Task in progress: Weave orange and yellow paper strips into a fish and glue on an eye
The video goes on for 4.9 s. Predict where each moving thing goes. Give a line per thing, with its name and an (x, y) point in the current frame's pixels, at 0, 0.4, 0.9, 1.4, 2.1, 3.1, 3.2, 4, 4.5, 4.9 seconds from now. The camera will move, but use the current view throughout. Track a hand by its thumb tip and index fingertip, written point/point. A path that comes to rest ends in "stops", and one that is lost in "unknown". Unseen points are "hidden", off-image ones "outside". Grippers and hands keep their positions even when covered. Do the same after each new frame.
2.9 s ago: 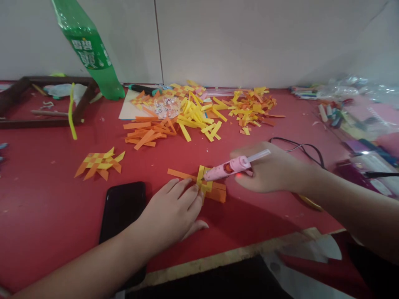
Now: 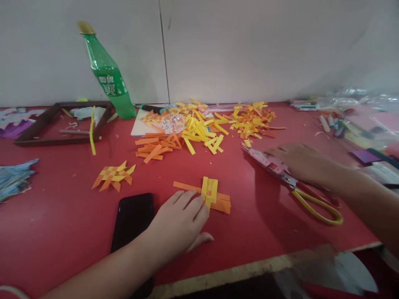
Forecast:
left hand: (210, 236)/(205, 207) (214, 241)/(205, 208) (215, 244)/(205, 207) (215, 240)/(209, 200) (216, 238)/(207, 200) (215, 235)/(208, 200) (215, 235)/(208, 201) (220, 244)/(209, 195) (221, 248)/(209, 196) (211, 219)/(210, 191)
right hand: (287, 158)/(269, 156) (210, 178)/(200, 175) (201, 191)/(192, 193) (222, 192)/(213, 195) (226, 193)/(216, 195) (228, 196)/(219, 200) (229, 196)/(219, 200) (235, 197)/(220, 201) (233, 194)/(221, 201) (230, 194)/(223, 202)

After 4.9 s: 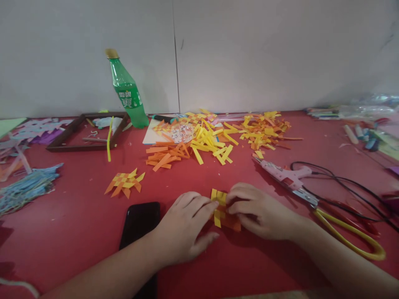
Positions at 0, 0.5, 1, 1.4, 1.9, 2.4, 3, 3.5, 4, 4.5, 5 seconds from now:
pink hot glue gun: (282, 174) (282, 174) (282, 174) (282, 174) (282, 174) (282, 174) (269, 192) (253, 214) (250, 213) (252, 213) (255, 214)
orange and yellow woven paper strips: (222, 210) (222, 210) (219, 233) (221, 237) (216, 205) (200, 188) (199, 184) (204, 190) (208, 194) (210, 196) (211, 200)
left hand: (218, 236)/(218, 205) (201, 211)/(204, 219) (205, 203)/(205, 203) (214, 221)/(223, 213) (217, 220)/(208, 195) (197, 189)/(197, 189) (195, 184)/(198, 186) (201, 191)/(208, 195) (206, 195)/(213, 199) (206, 198)/(211, 206) (207, 201)/(214, 207)
right hand: (239, 210)/(231, 218) (236, 200)/(226, 197) (224, 210)/(226, 212) (218, 212)/(219, 214) (230, 197)/(231, 198) (296, 165)/(289, 158) unknown

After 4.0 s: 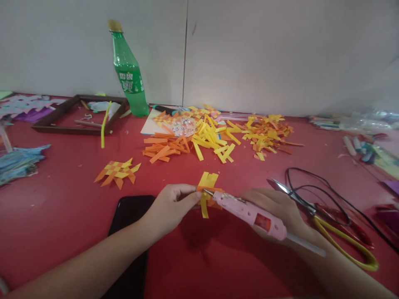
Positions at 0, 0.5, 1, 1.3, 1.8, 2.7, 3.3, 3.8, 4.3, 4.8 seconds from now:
pink hot glue gun: (252, 215) (254, 215) (257, 217) (256, 217) (255, 215) (271, 184) stops
orange and yellow woven paper strips: (207, 191) (209, 194) (210, 198) (210, 198) (209, 197) (211, 200) (216, 213) (213, 214) (211, 215) (209, 217)
left hand: (205, 192)/(212, 197) (205, 195)/(209, 204) (206, 199)/(212, 205) (206, 199)/(211, 206) (207, 199)/(209, 208) (210, 203)/(206, 201) (211, 214)/(210, 216) (216, 212)/(209, 215) (216, 210)/(206, 217) (216, 212)/(202, 218)
right hand: (246, 208)/(241, 205) (249, 208)/(246, 208) (252, 210)/(251, 211) (252, 209)/(252, 213) (253, 209)/(253, 211) (284, 193)/(276, 193) (223, 208)/(230, 213) (223, 203)/(233, 205) (221, 204)/(232, 190) (222, 208)/(232, 194)

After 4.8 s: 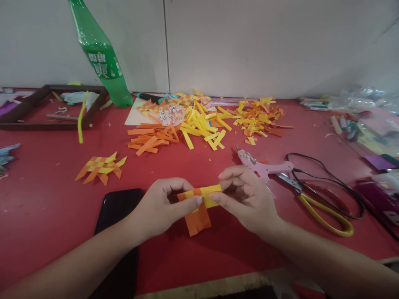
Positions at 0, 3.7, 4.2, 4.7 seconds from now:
orange and yellow woven paper strips: (198, 205) (185, 169) (185, 171) (186, 176)
scissors with yellow and red handles: (303, 191) hidden hidden (257, 169)
left hand: (204, 199)/(192, 207) (184, 168)/(178, 171) (184, 169)/(180, 171) (186, 171)/(175, 167)

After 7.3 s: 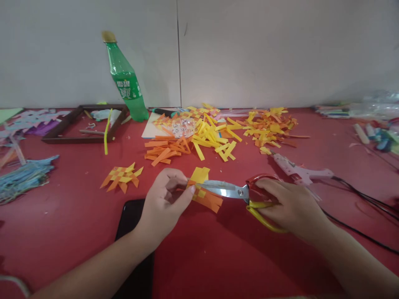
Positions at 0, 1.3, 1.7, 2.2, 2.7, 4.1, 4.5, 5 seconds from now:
orange and yellow woven paper strips: (202, 189) (203, 188) (204, 191) (205, 199) (204, 192) (204, 193) stops
scissors with yellow and red handles: (246, 194) (247, 195) (248, 196) (251, 211) (258, 212) (252, 201) stops
left hand: (193, 187)/(184, 182) (196, 188)/(192, 181) (198, 190)/(195, 182) (199, 190)/(194, 182) (198, 187)/(189, 176) (197, 191)/(193, 183) (197, 192)/(194, 184) (198, 195)/(194, 187)
right hand: (253, 192)/(257, 194) (250, 196)/(258, 192) (252, 195)/(257, 193) (243, 220)/(263, 217) (250, 225)/(268, 220) (249, 205)/(264, 201) (250, 204)/(265, 200) (245, 208)/(265, 203)

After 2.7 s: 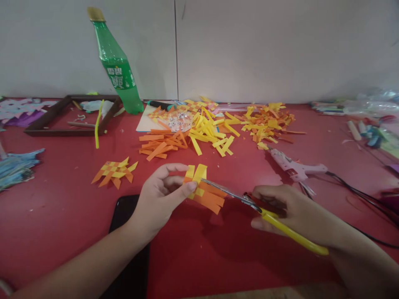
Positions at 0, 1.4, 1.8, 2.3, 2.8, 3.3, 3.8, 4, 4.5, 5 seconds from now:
orange and yellow woven paper strips: (201, 188) (201, 189) (201, 189) (202, 191) (202, 191) (203, 192) (204, 193) (204, 193) (202, 185) (205, 200)
scissors with yellow and red handles: (254, 207) (249, 196) (249, 196) (247, 196) (247, 195) (246, 196) (247, 196) (247, 196) (252, 185) (254, 183)
left hand: (195, 182)/(186, 171) (194, 186)/(190, 178) (193, 187)/(190, 179) (195, 190)/(191, 182) (197, 189)/(191, 183) (197, 189)/(191, 183) (198, 190)/(192, 184) (199, 190)/(192, 185) (194, 182)/(187, 165) (196, 186)/(192, 166)
right hand: (247, 220)/(264, 214) (246, 200)/(261, 196) (247, 199)/(262, 195) (242, 203)/(262, 197) (242, 201)/(258, 196) (245, 199)/(256, 193) (246, 198)/(255, 192) (246, 198)/(258, 194) (246, 191)/(263, 188) (247, 192)/(266, 189)

